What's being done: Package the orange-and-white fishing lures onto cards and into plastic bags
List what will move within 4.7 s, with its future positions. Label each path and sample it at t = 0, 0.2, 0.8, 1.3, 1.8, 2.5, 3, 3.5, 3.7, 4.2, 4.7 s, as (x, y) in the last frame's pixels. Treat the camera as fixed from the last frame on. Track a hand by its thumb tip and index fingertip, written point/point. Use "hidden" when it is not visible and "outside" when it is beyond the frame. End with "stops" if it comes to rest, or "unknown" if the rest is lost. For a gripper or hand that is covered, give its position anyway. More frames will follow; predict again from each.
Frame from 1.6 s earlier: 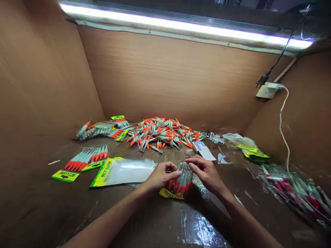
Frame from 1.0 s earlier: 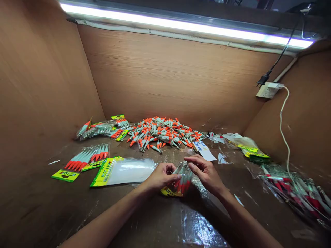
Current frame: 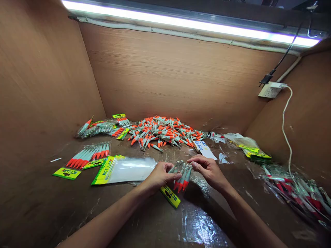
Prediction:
left hand: (183, 175)/(177, 177) (182, 177)/(175, 172) (180, 197)/(184, 178) (178, 195)/(185, 177) (180, 193)/(185, 174) (192, 177)/(191, 174) (193, 175)/(192, 176) (192, 177)/(191, 179) (193, 177)/(192, 180) (188, 177)/(192, 170) (175, 199)/(182, 181)
right hand: (193, 163)/(188, 163) (193, 164)/(188, 166) (196, 175)/(191, 172) (199, 179)/(194, 175) (198, 179)/(194, 178) (197, 181)/(194, 179) (197, 182)/(192, 178) (196, 183)/(192, 177) (196, 186)/(192, 179) (196, 186)/(192, 179) (193, 189)/(190, 186)

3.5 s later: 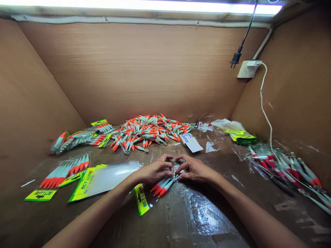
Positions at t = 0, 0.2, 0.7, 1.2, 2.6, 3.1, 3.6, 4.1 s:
clear bag of orange-and-white lures with yellow header: (161, 187) (161, 187) (162, 187) (158, 189) (154, 192) (154, 192) (156, 191) (156, 188)
left hand: (174, 175)/(173, 177) (174, 175)/(174, 178) (170, 175)/(174, 167) (159, 200)/(165, 181) (170, 181)/(172, 180) (169, 182)/(172, 179) (168, 180)/(170, 179) (159, 197)/(163, 176)
right hand: (180, 180)/(176, 174) (180, 182)/(175, 176) (179, 183)/(176, 176) (176, 187)/(174, 184) (174, 187)/(172, 183) (174, 187)/(171, 182) (174, 187)/(172, 183) (172, 180)/(173, 181)

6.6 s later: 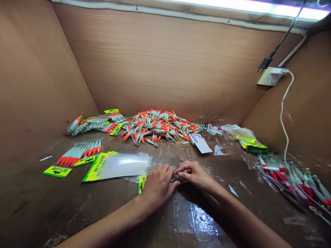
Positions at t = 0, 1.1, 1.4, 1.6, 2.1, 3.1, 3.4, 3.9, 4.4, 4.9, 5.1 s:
clear bag of orange-and-white lures with yellow header: (167, 180) (167, 180) (166, 181) (166, 180) (165, 180) (163, 181) (161, 188) (156, 188) (167, 177) (159, 157) (158, 157)
left hand: (176, 183)/(173, 178) (176, 182)/(172, 183) (171, 187)/(171, 176) (168, 188)/(170, 176) (169, 189)/(173, 171) (168, 188)/(172, 169) (166, 179)/(170, 159) (173, 176)/(170, 173) (172, 158)/(172, 154) (160, 154)/(162, 154) (158, 152)/(159, 151)
right hand: (178, 174)/(175, 174) (184, 181)/(182, 179) (182, 184)/(182, 182) (182, 183)/(181, 182) (181, 174)/(175, 173) (175, 171)/(174, 160) (173, 177)/(171, 160) (181, 178)/(182, 174) (181, 155)/(181, 158) (162, 150)/(163, 143) (158, 158)/(160, 155)

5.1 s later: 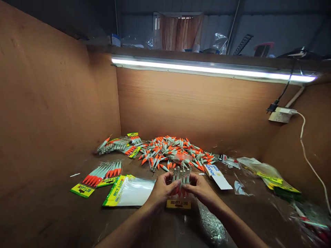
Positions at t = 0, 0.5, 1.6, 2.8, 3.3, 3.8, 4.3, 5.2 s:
clear bag of orange-and-white lures with yellow header: (180, 186) (180, 187) (187, 199) (186, 195) (186, 195) (183, 195) (184, 194) (188, 203)
left hand: (181, 181)/(180, 180) (182, 182)/(181, 179) (185, 194)/(181, 193) (189, 198)/(183, 191) (190, 193)/(187, 186) (189, 190)/(185, 189) (190, 193)/(186, 188) (193, 197)/(192, 187)
right hand: (181, 187)/(181, 184) (183, 183)/(183, 184) (193, 181)/(184, 177) (195, 185)/(187, 184) (193, 183)/(184, 179) (193, 184)/(183, 179) (192, 183)/(184, 178) (191, 176)/(189, 166)

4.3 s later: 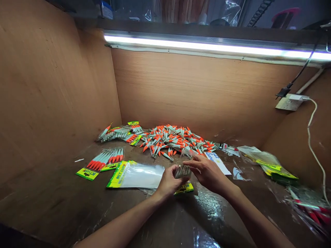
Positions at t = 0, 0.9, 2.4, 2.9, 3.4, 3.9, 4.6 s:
clear bag of orange-and-white lures with yellow header: (183, 178) (186, 186) (190, 201) (193, 213) (191, 208) (189, 202) (189, 202)
left hand: (189, 177)/(185, 172) (192, 181)/(191, 171) (187, 173)/(187, 168) (193, 179)/(194, 174) (194, 189)/(194, 180) (201, 198)/(196, 197) (201, 198)/(195, 199)
right hand: (191, 168)/(183, 164) (191, 162)/(189, 153) (239, 164)/(237, 170) (200, 180)/(196, 180) (198, 178)/(198, 177) (203, 176)/(201, 176) (208, 180)/(205, 181)

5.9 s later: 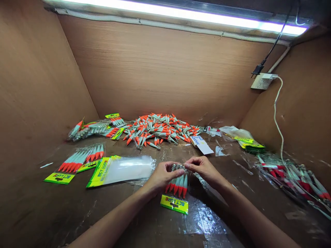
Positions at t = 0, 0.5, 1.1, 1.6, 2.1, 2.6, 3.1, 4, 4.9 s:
clear bag of orange-and-white lures with yellow header: (177, 187) (174, 195) (172, 198) (171, 200) (171, 205) (125, 173) (85, 144) stops
white folded card with blue lettering: (202, 145) (202, 145) (202, 145) (202, 145) (200, 145) (201, 143) (182, 178) (180, 177) (178, 171)
left hand: (184, 172)/(183, 168) (177, 169)/(176, 169) (173, 188)/(180, 166) (167, 193)/(176, 182) (176, 191)/(177, 180) unknown
right hand: (185, 165)/(185, 168) (182, 170)/(181, 171) (182, 174)/(178, 174) (188, 192)/(179, 191) (196, 157)/(198, 142) (209, 150)/(206, 145) (186, 152)/(184, 152) (163, 127)/(165, 130) (184, 173)/(182, 175)

